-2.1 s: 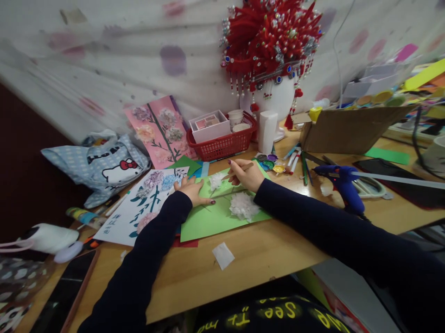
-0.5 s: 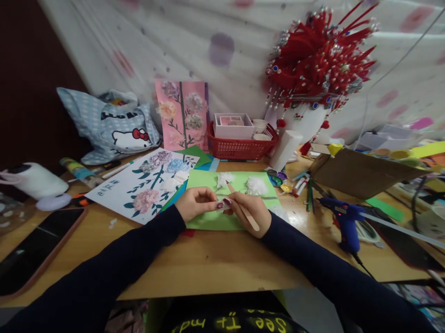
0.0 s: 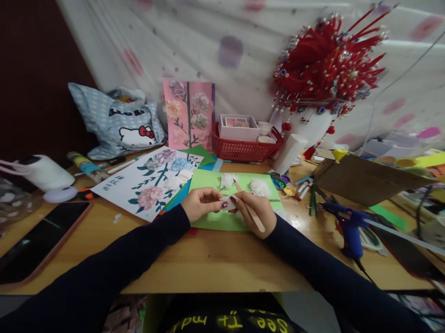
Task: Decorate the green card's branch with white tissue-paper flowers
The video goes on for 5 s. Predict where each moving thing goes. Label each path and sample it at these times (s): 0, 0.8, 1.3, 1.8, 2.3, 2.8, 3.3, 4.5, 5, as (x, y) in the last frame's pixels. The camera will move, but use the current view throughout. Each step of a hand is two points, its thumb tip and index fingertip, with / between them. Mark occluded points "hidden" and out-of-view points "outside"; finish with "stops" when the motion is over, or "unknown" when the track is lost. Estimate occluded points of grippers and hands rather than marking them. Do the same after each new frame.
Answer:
wooden craft stick: (249, 206) (247, 214) (249, 213) (252, 206) (245, 201) (269, 186) (254, 185) (244, 189) (248, 179)
white tissue-paper square: (227, 203) (227, 216) (230, 212) (221, 193) (213, 183) (224, 185) (226, 179) (226, 181) hidden
white tissue-paper square: hidden hidden hidden (231, 199) (216, 236) stops
left hand: (229, 206)/(222, 202) (231, 223)/(220, 216) (230, 216)/(225, 213) (219, 192)/(213, 192) (210, 186)/(201, 181) (229, 192)/(224, 184) (228, 184)/(226, 177) (220, 200)/(217, 183) (221, 200)/(217, 183)
right hand: (235, 199)/(231, 205) (230, 216)/(229, 218) (232, 215)/(231, 217) (237, 207)/(235, 210) (236, 203)/(233, 207) (272, 164)/(254, 184) (248, 173)/(242, 186) (237, 178)/(236, 189) (245, 164)/(240, 179)

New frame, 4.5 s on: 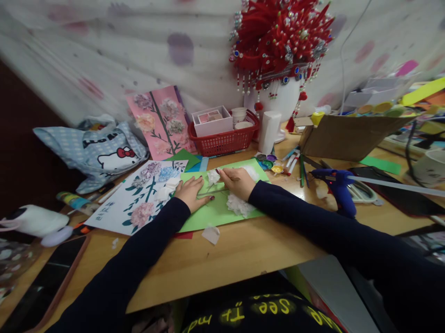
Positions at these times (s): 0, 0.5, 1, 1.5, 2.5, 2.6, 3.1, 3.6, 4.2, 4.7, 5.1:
wooden craft stick: (229, 180) (230, 170) (232, 174) (232, 171) (233, 181) (231, 182) (224, 184) (220, 183) (226, 179) (225, 180) (218, 172)
white tissue-paper square: (211, 235) (211, 235) (211, 235) (211, 235) (213, 179) (213, 181) (211, 183) (208, 181) hidden hidden hidden
left hand: (211, 197)/(206, 181) (212, 197)/(206, 182) (210, 219)/(209, 213) (216, 221)/(214, 215) (209, 186)/(205, 174) (210, 195)/(203, 174) unknown
right hand: (219, 172)/(222, 183) (223, 156)/(223, 172) (223, 162)/(225, 178) (222, 164)/(224, 177) (222, 171)/(222, 184) (220, 174)/(221, 186) (216, 179)/(224, 188) (212, 176)/(219, 186) (215, 172)/(218, 184) (215, 173)/(219, 184) (207, 165)/(215, 177)

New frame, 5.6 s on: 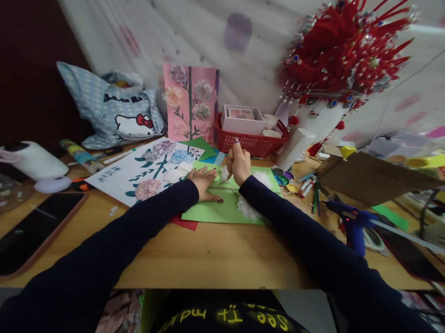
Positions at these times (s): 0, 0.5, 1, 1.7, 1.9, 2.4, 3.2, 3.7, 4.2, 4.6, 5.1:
wooden craft stick: (233, 170) (245, 163) (261, 153) (276, 175) (274, 176) (270, 181) (254, 195) (252, 202) (251, 206) (252, 209) (251, 216)
white tissue-paper square: hidden hidden hidden hidden (181, 171) (208, 188) (226, 214) (226, 215) (223, 216) stops
white tissue-paper square: hidden hidden hidden hidden hidden hidden hidden hidden (230, 197) (233, 209) (234, 217)
left hand: (222, 201)/(219, 175) (222, 202)/(220, 175) (217, 195)/(218, 173) (176, 184)/(171, 176) (176, 179)/(171, 176) (209, 187)/(207, 189) (221, 213)/(221, 208) (222, 214)/(221, 210) (228, 198)/(223, 197) (240, 211)/(226, 208) (241, 220)/(227, 213)

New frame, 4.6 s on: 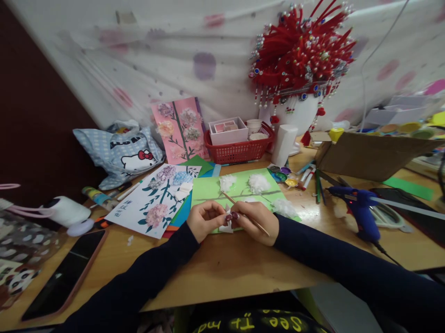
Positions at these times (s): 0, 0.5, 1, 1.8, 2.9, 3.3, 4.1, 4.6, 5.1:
white tissue-paper square: (229, 216) (231, 224) (229, 220) (225, 214) (231, 209) (225, 220) (226, 214) (221, 209) (220, 208)
left hand: (232, 217)/(223, 216) (235, 225)/(225, 221) (232, 224)/(220, 216) (219, 215)/(219, 205) (229, 213)/(231, 202) (221, 218)/(235, 206) (225, 210)/(231, 210) (227, 211)/(221, 212) (229, 212)/(218, 210)
right hand: (235, 215)/(232, 222) (232, 216)/(235, 227) (234, 218)/(234, 226) (236, 211)/(234, 217) (237, 205)/(237, 218) (235, 214)/(232, 210) (234, 213)/(231, 212) (233, 214)/(229, 211) (234, 210)/(230, 211)

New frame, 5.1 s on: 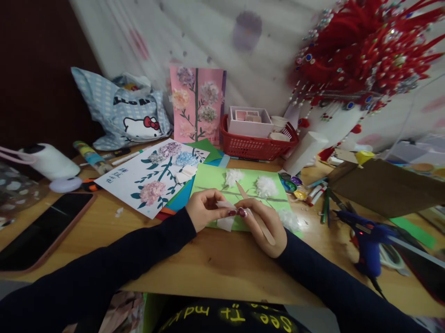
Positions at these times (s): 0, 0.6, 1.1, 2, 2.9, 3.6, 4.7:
wooden craft stick: (255, 213) (258, 209) (272, 199) (258, 195) (262, 197) (249, 193) (239, 174)
white tissue-paper square: (227, 206) (231, 204) (221, 188) (233, 181) (232, 188) (234, 187) (230, 178)
white tissue-paper square: hidden (231, 212) (212, 204) stops
left hand: (237, 213)/(223, 207) (232, 201)/(228, 201) (222, 189)/(216, 187) (234, 181)/(233, 180) (230, 187)/(229, 188) (222, 188)/(224, 174) (222, 191)/(226, 178)
right hand: (242, 213)/(237, 211) (246, 207)/(242, 209) (268, 194)/(253, 189) (253, 187)/(251, 196) (261, 188)/(255, 199) (247, 190)/(249, 200) (246, 138)/(249, 160)

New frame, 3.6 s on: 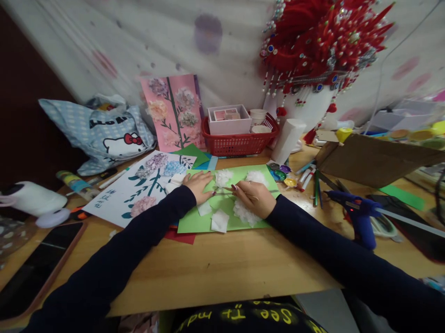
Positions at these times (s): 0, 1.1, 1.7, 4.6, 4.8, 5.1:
wooden craft stick: (237, 191) (224, 175) (222, 179) (223, 170) stops
white tissue-paper square: (222, 188) (216, 180) (214, 182) hidden hidden hidden
right hand: (234, 188)/(239, 198) (222, 139)/(230, 159) (223, 141)/(232, 164) (214, 153)/(223, 171) stops

